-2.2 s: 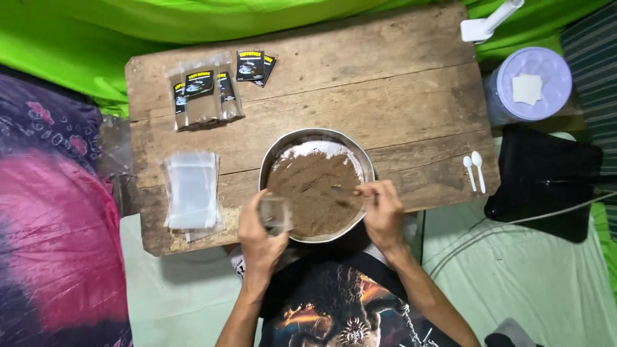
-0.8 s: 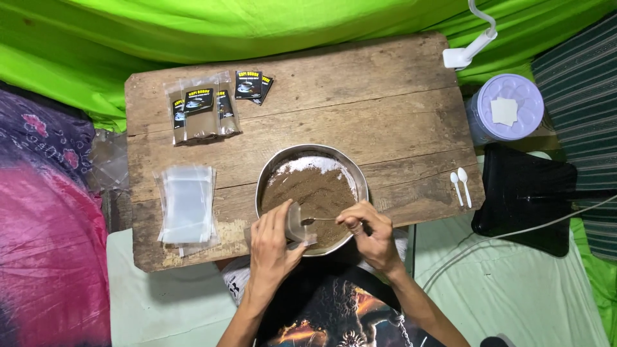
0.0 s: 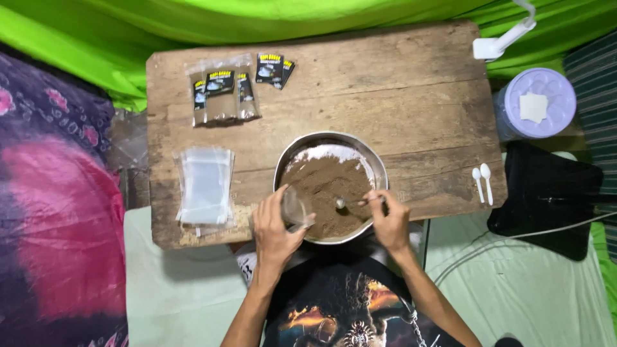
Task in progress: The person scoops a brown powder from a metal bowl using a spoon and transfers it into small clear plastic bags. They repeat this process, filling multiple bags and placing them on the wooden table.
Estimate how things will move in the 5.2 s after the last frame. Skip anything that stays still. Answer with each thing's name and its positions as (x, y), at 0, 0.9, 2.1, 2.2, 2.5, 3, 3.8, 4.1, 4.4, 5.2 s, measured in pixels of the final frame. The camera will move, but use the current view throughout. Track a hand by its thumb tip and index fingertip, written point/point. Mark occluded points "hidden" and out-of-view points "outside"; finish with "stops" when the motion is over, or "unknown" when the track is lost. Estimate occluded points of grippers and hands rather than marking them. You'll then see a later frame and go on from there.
clear plastic bag with black and yellow label: (292, 212) (292, 208) (318, 207) (298, 205) (270, 215) (300, 208) (274, 214) (280, 212) (297, 213) (272, 213)
metal spoon: (359, 202) (361, 191) (348, 209) (369, 193) (353, 202) (371, 191) (348, 212) (343, 214) (364, 205) (362, 200)
left hand: (315, 217)/(285, 187) (314, 209)/(283, 180) (333, 222)/(311, 181) (323, 212)/(290, 178) (293, 212)/(262, 193) (324, 220)/(293, 184) (299, 215)/(266, 193) (302, 215)/(269, 189) (319, 230)/(293, 188) (298, 215)/(267, 194)
right hand: (371, 196)/(366, 201) (383, 187)/(372, 194) (371, 200)/(361, 207) (394, 191)/(382, 197) (361, 199)/(359, 204) (397, 186)/(384, 194) (357, 202)/(357, 211) (350, 202)/(351, 210) (384, 195)/(378, 204) (373, 193)/(370, 200)

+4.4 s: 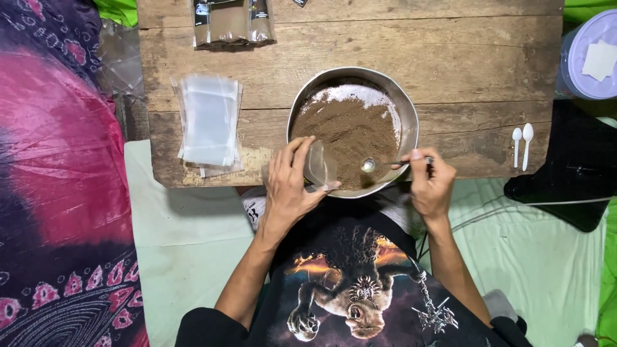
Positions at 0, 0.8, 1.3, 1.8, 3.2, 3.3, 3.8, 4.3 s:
clear plastic bag with black and yellow label: (315, 167) (287, 164) (298, 162) (342, 167) (346, 172) (344, 172) (280, 167) (289, 160)
metal spoon: (390, 164) (388, 158) (392, 161) (405, 160) (370, 177) (367, 179) (369, 158) (363, 161)
left hand: (338, 187)/(314, 139) (315, 168)/(282, 142) (323, 169)/(290, 136) (358, 189)/(339, 136) (353, 193)/(346, 146) (352, 191)/(342, 144) (308, 167)/(270, 141) (316, 168)/(281, 132)
right hand: (416, 154)/(406, 164) (402, 152)/(398, 159) (402, 154)/(398, 162) (441, 147)/(417, 159) (378, 175)/(372, 180) (380, 176)/(370, 180) (384, 148)/(379, 159) (373, 149)/(372, 159)

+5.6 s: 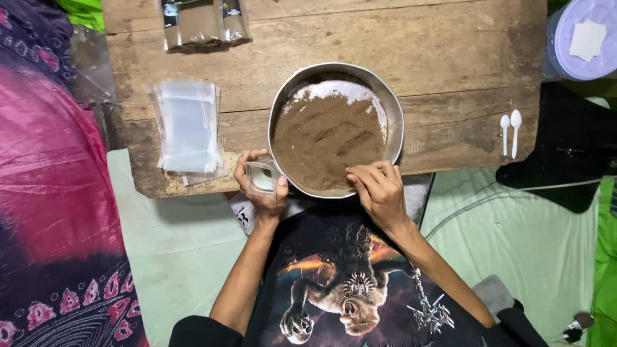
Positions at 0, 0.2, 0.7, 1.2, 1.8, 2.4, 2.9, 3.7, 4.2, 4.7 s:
clear plastic bag with black and yellow label: (261, 177) (265, 178) (258, 177) (259, 172) (251, 181) (252, 168) (255, 164) (259, 162) (265, 142) (294, 153)
metal spoon: (350, 174) (381, 156) (317, 140) (334, 142) (328, 177) (319, 174) (307, 167) (320, 116) (326, 111) (315, 158)
left hand: (288, 176)/(250, 153) (290, 177)/(251, 151) (283, 177)/(246, 151) (279, 173)/(243, 145) (279, 189)/(239, 155) (271, 175)/(244, 143) (275, 183)/(250, 138) (280, 162)/(245, 139) (288, 144)/(251, 115) (321, 166)/(288, 124)
right hand: (350, 176)/(348, 172) (385, 160)/(384, 162) (328, 145)/(325, 146) (349, 144)/(344, 148) (337, 178)/(340, 181) (324, 176)/(324, 176) (318, 168)/(316, 168) (336, 122)/(328, 120) (343, 107)/(334, 108) (332, 160)/(324, 164)

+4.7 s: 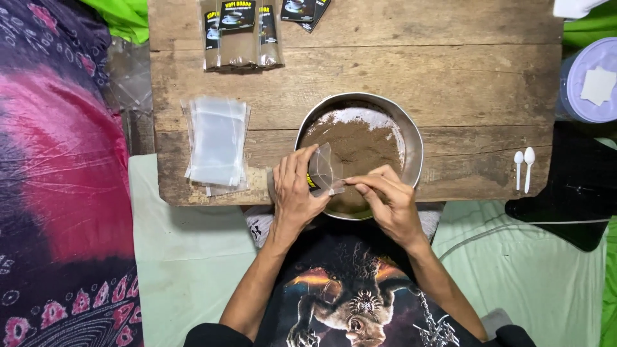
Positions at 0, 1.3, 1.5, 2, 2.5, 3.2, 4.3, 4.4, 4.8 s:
clear plastic bag with black and yellow label: (319, 173) (345, 186) (326, 189) (287, 196) (339, 191) (302, 201) (347, 179) (348, 180) (287, 184)
metal spoon: (341, 180) (374, 195) (388, 186) (374, 185) (411, 189) (398, 183) (409, 181) (376, 195) (384, 172)
left hand: (343, 187)/(316, 146) (357, 199)/(340, 161) (348, 199)/(319, 167) (311, 192)/(281, 173) (355, 202)/(330, 166) (331, 200)/(297, 172) (364, 193)/(340, 157) (364, 195)/(342, 158) (310, 186)/(278, 162)
right hand: (358, 184)/(350, 186) (391, 193)/(377, 194) (427, 188)/(402, 190) (381, 186)/(379, 188) (447, 183)/(422, 192) (422, 182)/(409, 186) (448, 180)/(425, 187) (390, 196)/(382, 199) (402, 172)/(394, 179)

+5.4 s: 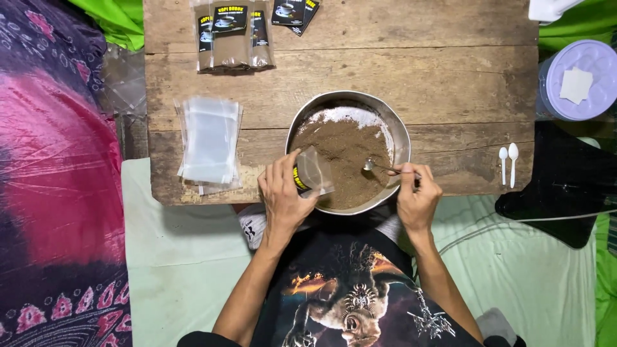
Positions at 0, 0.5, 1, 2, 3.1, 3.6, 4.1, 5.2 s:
clear plastic bag with black and yellow label: (308, 173) (333, 176) (284, 188) (326, 182) (309, 177) (323, 180) (282, 189) (279, 191)
metal spoon: (385, 168) (371, 180) (368, 174) (394, 176) (402, 174) (359, 179) (362, 185) (353, 174)
left hand: (322, 188)/(297, 153) (349, 191)/(329, 153) (307, 187)/(274, 162) (348, 197)/(322, 157) (332, 191)/(303, 156) (340, 198)/(321, 157) (302, 187)/(275, 163) (303, 204)/(273, 167)
right hand: (407, 166)/(395, 173) (397, 176)/(381, 185) (383, 170)/(378, 177) (430, 169)/(409, 177) (427, 158)/(413, 173) (378, 182)/(365, 186) (368, 177)/(370, 183) (358, 173)/(356, 175)

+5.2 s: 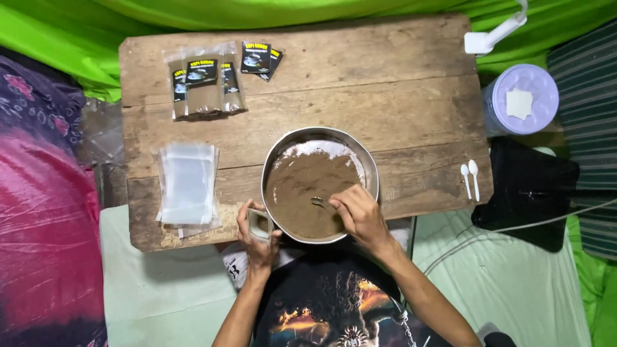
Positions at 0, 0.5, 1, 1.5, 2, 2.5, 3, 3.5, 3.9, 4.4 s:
metal spoon: (327, 201) (328, 211) (307, 209) (326, 218) (301, 224) (313, 226) (310, 217) (309, 212) (299, 215) (305, 230)
left hand: (282, 236)/(251, 202) (280, 231)/(247, 204) (268, 222)/(246, 201) (274, 221)/(250, 201) (276, 235)/(249, 208) (277, 230)/(252, 205) (276, 230)/(249, 199) (274, 226)/(252, 203) (279, 220)/(253, 199) (280, 228)/(250, 204)
right hand: (332, 201)/(330, 202) (335, 217)/(332, 214) (310, 219)/(309, 213) (330, 224)/(328, 219) (303, 232)/(303, 226) (315, 222)/(317, 231) (310, 215)/(313, 216) (313, 210)/(311, 210) (305, 210)/(302, 210) (305, 227)/(305, 227)

